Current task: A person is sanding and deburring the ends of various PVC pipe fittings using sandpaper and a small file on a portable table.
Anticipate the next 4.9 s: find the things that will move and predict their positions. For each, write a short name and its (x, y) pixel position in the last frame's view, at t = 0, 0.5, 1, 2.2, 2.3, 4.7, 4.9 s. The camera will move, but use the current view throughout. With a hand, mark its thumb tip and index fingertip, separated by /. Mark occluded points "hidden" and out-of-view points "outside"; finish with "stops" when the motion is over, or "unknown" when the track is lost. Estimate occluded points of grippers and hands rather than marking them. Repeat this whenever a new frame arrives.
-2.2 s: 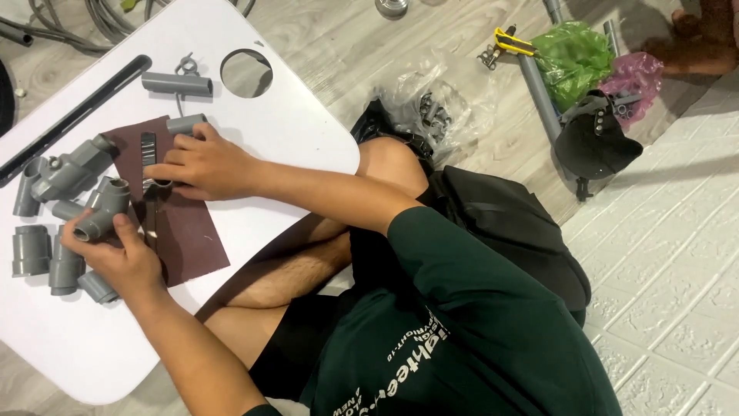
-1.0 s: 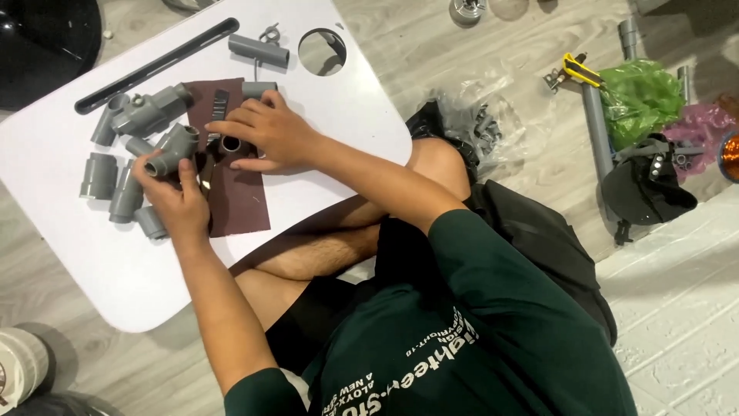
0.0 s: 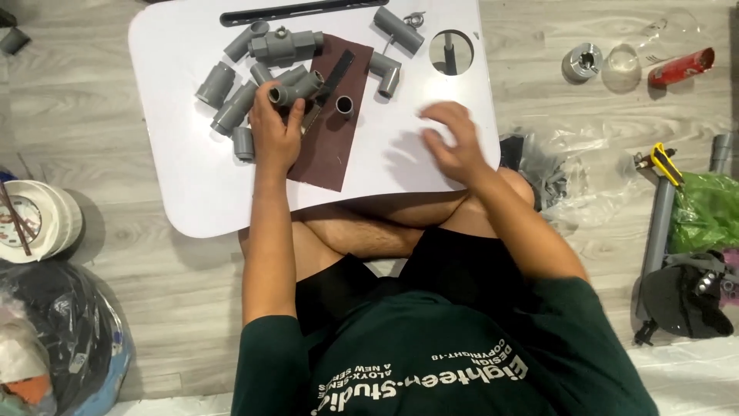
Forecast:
right hand: (424, 133)/(423, 116) outside unknown

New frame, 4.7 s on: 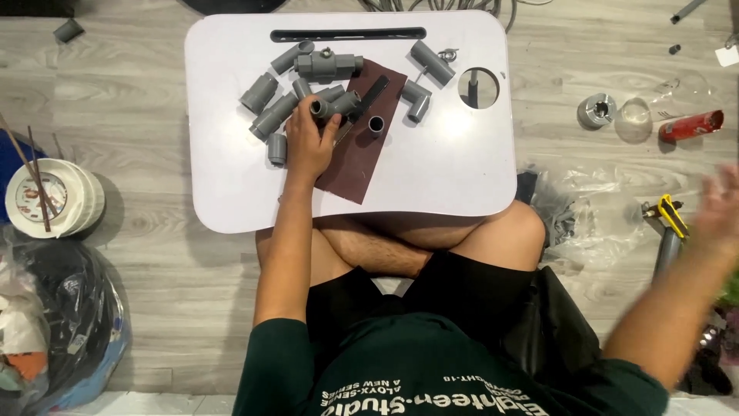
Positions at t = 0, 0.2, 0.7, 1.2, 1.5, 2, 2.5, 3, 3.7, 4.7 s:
short gray PVC pipe piece: (376, 125) (376, 125) (366, 128) (374, 127) (368, 138) (372, 150) (371, 146) (369, 148) (363, 161) (363, 158)
right hand: outside/(727, 148) (519, 141)/(522, 125) (368, 134)/(361, 115) (365, 143)/(366, 112) (365, 151)/(363, 124) (364, 166)/(364, 141) (359, 161)/(368, 140) (361, 165)/(365, 143) (357, 173)/(361, 151) (355, 174)/(360, 155)

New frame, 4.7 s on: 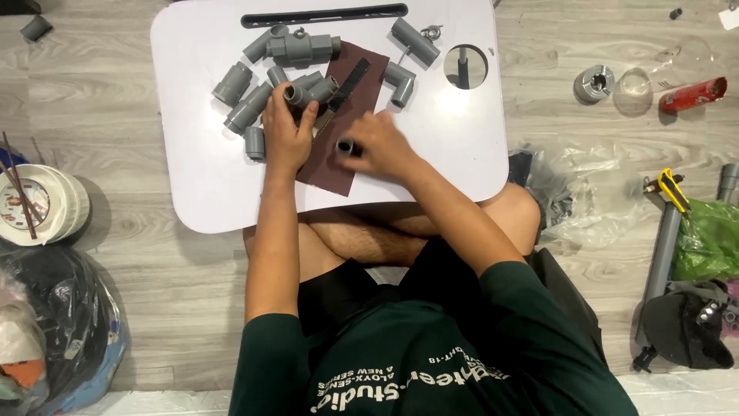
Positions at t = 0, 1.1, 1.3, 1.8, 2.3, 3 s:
short gray PVC pipe piece: (348, 147) (347, 136) (351, 120) (348, 122) (343, 141) (344, 136)
right hand: (340, 164)/(345, 143) (341, 150)/(339, 128) (341, 143)/(341, 123) (342, 144)/(342, 122) (336, 154)/(338, 134) (335, 161)/(342, 127)

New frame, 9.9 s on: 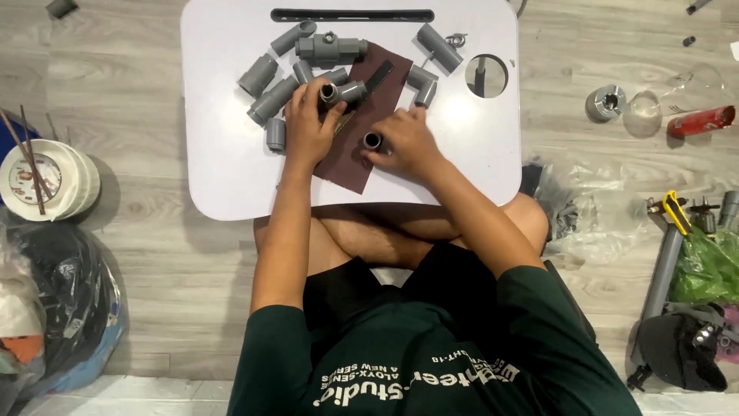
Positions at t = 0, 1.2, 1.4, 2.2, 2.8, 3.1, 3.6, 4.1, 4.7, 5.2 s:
gray PVC elbow with threaded adapter: (343, 92) (356, 104) (358, 105) (357, 102) (352, 99) (354, 100) (342, 103) (336, 105) (367, 120) (467, 81)
short gray PVC pipe piece: (374, 141) (395, 123) (390, 120) (385, 132) (383, 130) (383, 130) (383, 130) (383, 130) hidden hidden
small gray PVC elbow: (424, 83) (424, 83) (424, 83) (424, 83) (424, 83) (421, 80) (407, 95) (416, 84) stops
left hand: (345, 104)/(329, 82) (359, 113)/(347, 96) (357, 114)/(348, 98) (357, 112)/(348, 91) (356, 109)/(343, 89) (351, 111)/(347, 91) (335, 105)/(340, 90) (333, 103)/(337, 92) (361, 114)/(355, 128) (382, 140)/(386, 124)
right hand: (368, 149)/(373, 128) (380, 133)/(392, 117) (375, 132)/(388, 116) (375, 140)/(382, 124) (445, 80)/(442, 76) (421, 90)/(436, 75) (404, 108)/(406, 82) (417, 98)/(419, 72) (373, 130)/(383, 98) (466, 88)/(486, 72)

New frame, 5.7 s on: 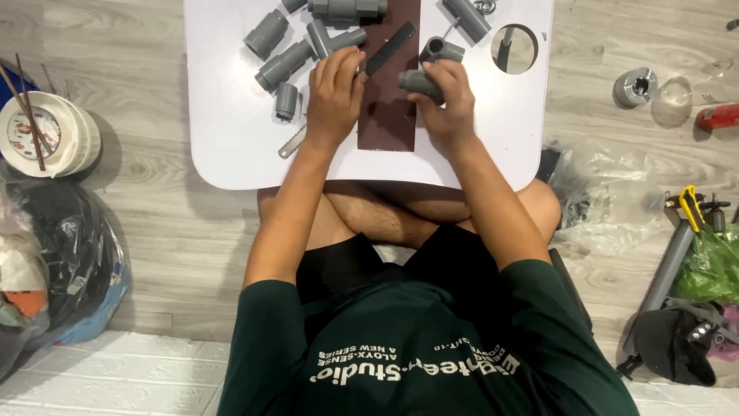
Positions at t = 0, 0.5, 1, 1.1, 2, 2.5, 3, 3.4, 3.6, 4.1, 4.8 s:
gray PVC elbow with threaded adapter: (423, 84) (430, 77) (411, 87) (411, 88) (417, 79) (407, 97) (413, 87) (406, 101) (414, 92) stops
left hand: (362, 74)/(361, 54) (350, 66)/(356, 48) (378, 91)/(376, 80) stops
right hand: (408, 90)/(426, 65) (427, 90)/(434, 54) (402, 100)/(408, 69) (402, 100)/(403, 69) (403, 94)/(407, 63) (400, 105)/(399, 77) (400, 101)/(401, 71) (398, 108)/(394, 82) (400, 104)/(394, 81) (399, 105)/(397, 79) (398, 98)/(403, 70)

